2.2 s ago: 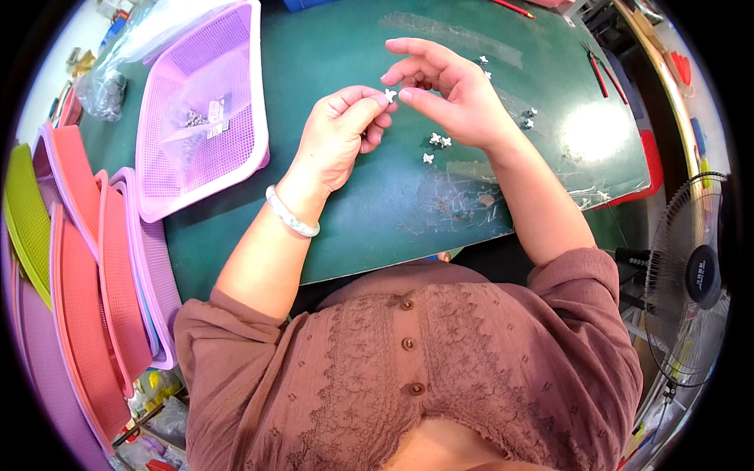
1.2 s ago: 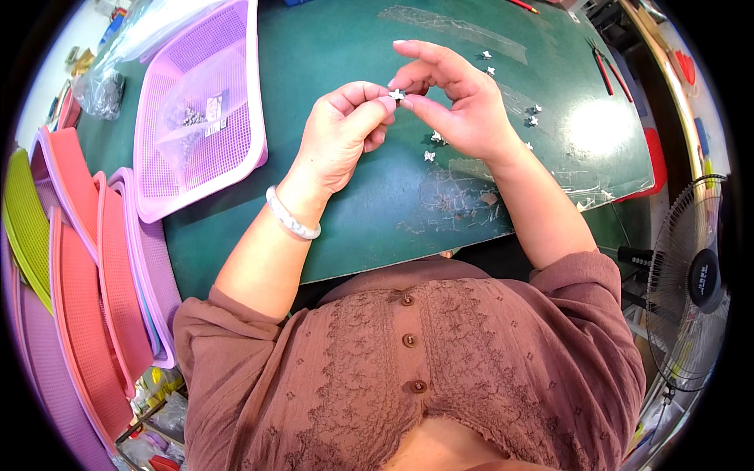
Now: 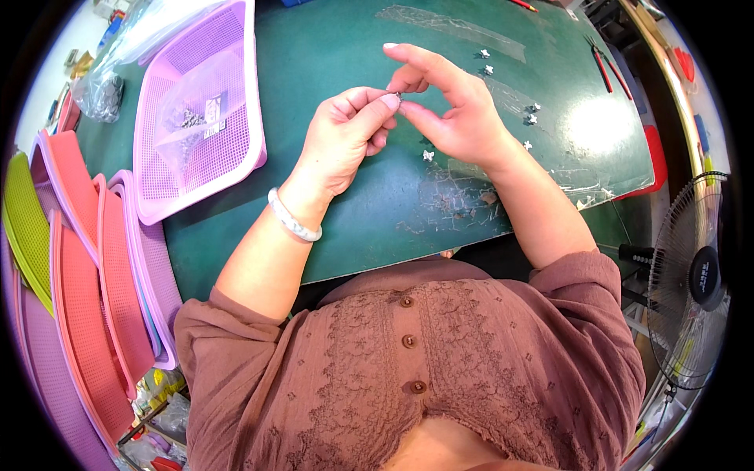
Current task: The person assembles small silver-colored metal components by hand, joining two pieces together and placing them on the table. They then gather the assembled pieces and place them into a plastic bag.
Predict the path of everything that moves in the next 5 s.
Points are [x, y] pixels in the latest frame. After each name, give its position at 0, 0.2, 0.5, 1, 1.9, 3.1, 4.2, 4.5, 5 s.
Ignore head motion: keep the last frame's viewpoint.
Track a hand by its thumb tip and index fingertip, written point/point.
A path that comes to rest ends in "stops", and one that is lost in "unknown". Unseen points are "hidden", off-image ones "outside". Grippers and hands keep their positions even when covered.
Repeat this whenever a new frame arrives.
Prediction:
small silver cross-shaped metal piece: [397, 97] [398, 98] [396, 97] [397, 96] [377, 93] hidden hidden hidden hidden
small silver cross-shaped metal piece: [435, 136] [435, 136] [435, 136] [435, 136] [435, 136] [403, 106] stops
left hand: [388, 98]/[397, 107] [385, 97]/[395, 106] [384, 96]/[395, 106] [395, 103]/[399, 99] [382, 103]/[390, 92] [387, 101]/[399, 109] stops
right hand: [407, 102]/[391, 51] [406, 102]/[393, 47] [407, 104]/[395, 44] [409, 105]/[395, 42] [448, 122]/[408, 77] [420, 111]/[390, 57] [417, 107]/[396, 49] stops

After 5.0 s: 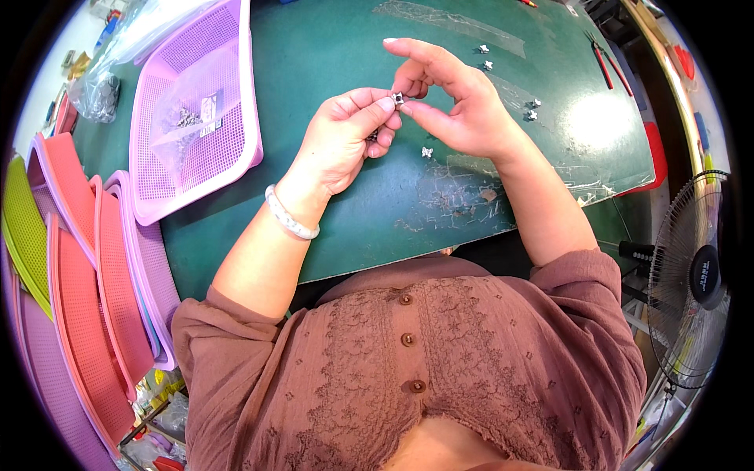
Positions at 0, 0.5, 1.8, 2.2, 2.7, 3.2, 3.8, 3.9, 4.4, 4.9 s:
small silver cross-shaped metal piece: [444, 132] [444, 132] [444, 132] [444, 132] [429, 125] [404, 105] stops
handful of small silver metal pieces: [373, 135] [373, 136] [363, 110] [365, 119] [367, 129] [376, 139] [377, 129] [377, 130] [376, 134] [363, 112]
right hand: [411, 104]/[389, 47] [411, 104]/[390, 47] [414, 101]/[395, 40] [427, 95]/[406, 32] [437, 122]/[393, 82] [416, 110]/[387, 54] [417, 105]/[392, 45] [417, 106]/[391, 46] [415, 108]/[389, 48] [416, 104]/[394, 44]

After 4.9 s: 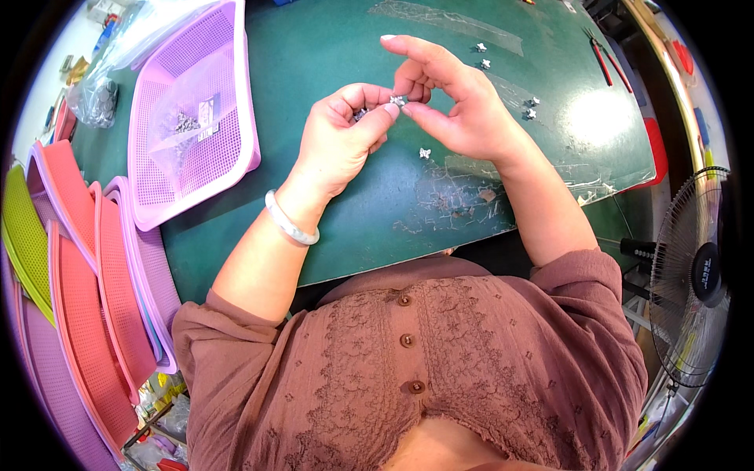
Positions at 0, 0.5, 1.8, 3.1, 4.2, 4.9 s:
small silver cross-shaped metal piece: [424, 153] [424, 153] [421, 147] [400, 92] [388, 102] [389, 103]
handful of small silver metal pieces: [359, 114] [362, 115] [365, 129] [190, 123] stops
left hand: [394, 107]/[398, 101] [394, 113]/[396, 97] [374, 102]/[383, 100] [362, 100]/[368, 102] [372, 100]/[390, 108] [376, 102]/[391, 103]

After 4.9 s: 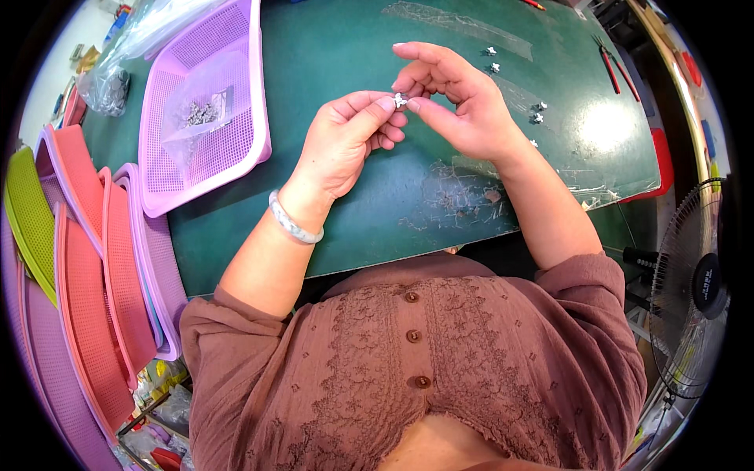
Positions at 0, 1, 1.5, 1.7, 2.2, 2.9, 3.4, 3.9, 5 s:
small silver cross-shaped metal piece: [399, 101] [399, 100] [401, 102] [402, 102] [345, 64] hidden hidden hidden hidden
small silver cross-shaped metal piece: hidden hidden hidden hidden hidden [478, 119] [478, 119] [462, 126] [431, 139]
left hand: [386, 100]/[401, 102] [395, 106]/[397, 95] [397, 109]/[395, 95] [399, 109]/[396, 92] [334, 74]/[339, 57] [304, 105]/[309, 93] [445, 135]/[453, 117] [454, 125]/[454, 121] [426, 140]/[428, 127]
right hand: [417, 102]/[399, 51] [415, 104]/[402, 52] [414, 104]/[408, 36] [415, 105]/[409, 36] [424, 95]/[411, 50] [552, 103]/[539, 80] [549, 131]/[546, 106] [503, 143]/[504, 105] [439, 146]/[446, 96]

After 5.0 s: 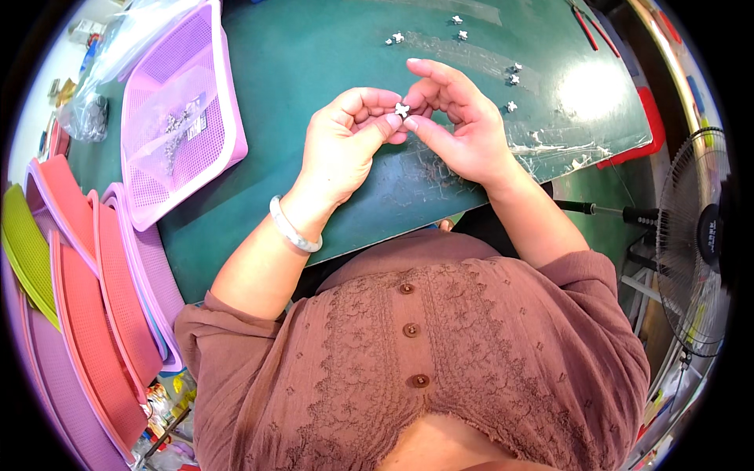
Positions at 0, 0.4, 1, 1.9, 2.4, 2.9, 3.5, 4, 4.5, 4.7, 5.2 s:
small silver cross-shaped metal piece: [516, 67] [516, 67] [516, 67] [516, 67] [516, 67] [516, 67] [516, 67] [516, 67] [515, 86] [516, 92] [501, 105]
small silver cross-shaped metal piece: [514, 79] [514, 79] [514, 79] [514, 79] [514, 79] [514, 79] [514, 79] [514, 79] [508, 85] [510, 91] [496, 104]
small silver cross-shaped metal piece: [511, 106] [511, 106] [511, 106] [511, 106] [511, 106] [511, 106] [511, 106] [511, 106] [511, 106] [511, 106] [481, 108]
left hand: [398, 114]/[399, 101] [400, 117]/[400, 102] [399, 114]/[401, 103] [402, 121]/[402, 104] [402, 125]/[396, 92] [401, 123]/[402, 101] [161, 120]/[161, 113] [341, 112]/[346, 95] [499, 112]/[494, 91] [497, 110]/[489, 99] [471, 114]/[464, 102]
right hand: [413, 118]/[411, 66] [414, 118]/[413, 66] [416, 118]/[415, 63] [419, 116]/[417, 64] [418, 117]/[415, 64] [418, 118]/[417, 65] [416, 114]/[407, 81] [545, 76]/[529, 41] [519, 96]/[503, 57] [519, 100]/[505, 59] [496, 109]/[483, 71]

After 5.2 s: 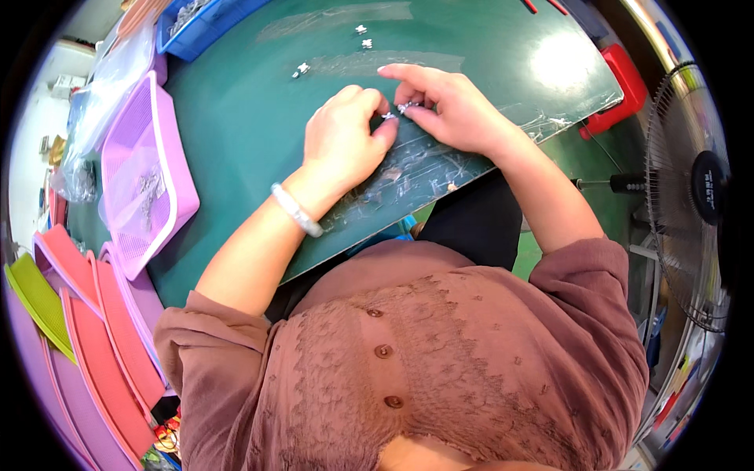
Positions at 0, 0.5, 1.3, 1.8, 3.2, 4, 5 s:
small silver cross-shaped metal piece: [412, 105] [307, 186] [315, 202] [315, 202] [304, 193] [306, 205] [306, 205]
small silver cross-shaped metal piece: [403, 107] [298, 189] [303, 195] [307, 197] [306, 196] hidden [301, 208]
small silver cross-shaped metal piece: [388, 115] [284, 208] [288, 209] hidden hidden hidden [290, 216]
small silver cross-shaped metal piece: [360, 29] [360, 29] [360, 29] [360, 29] [360, 29] [360, 29] [336, 91]
small silver cross-shaped metal piece: [366, 44] [366, 44] [366, 44] [366, 44] [366, 44] hidden [342, 88]
small silver cross-shaped metal piece: [303, 68] [303, 68] [303, 68] [303, 68] [303, 68] [303, 68] [306, 106]
left hand: [386, 123]/[376, 113] [291, 213]/[281, 199] [303, 207]/[296, 197] [300, 210]/[296, 197] [298, 210]/[292, 199] [303, 211]/[299, 199] [305, 111]/[304, 102]
right hand: [410, 111]/[382, 76] [316, 184]/[272, 159] [337, 196]/[293, 171] [324, 207]/[286, 177] [312, 185]/[277, 163] [377, 74]/[355, 46] [347, 91]/[311, 72]

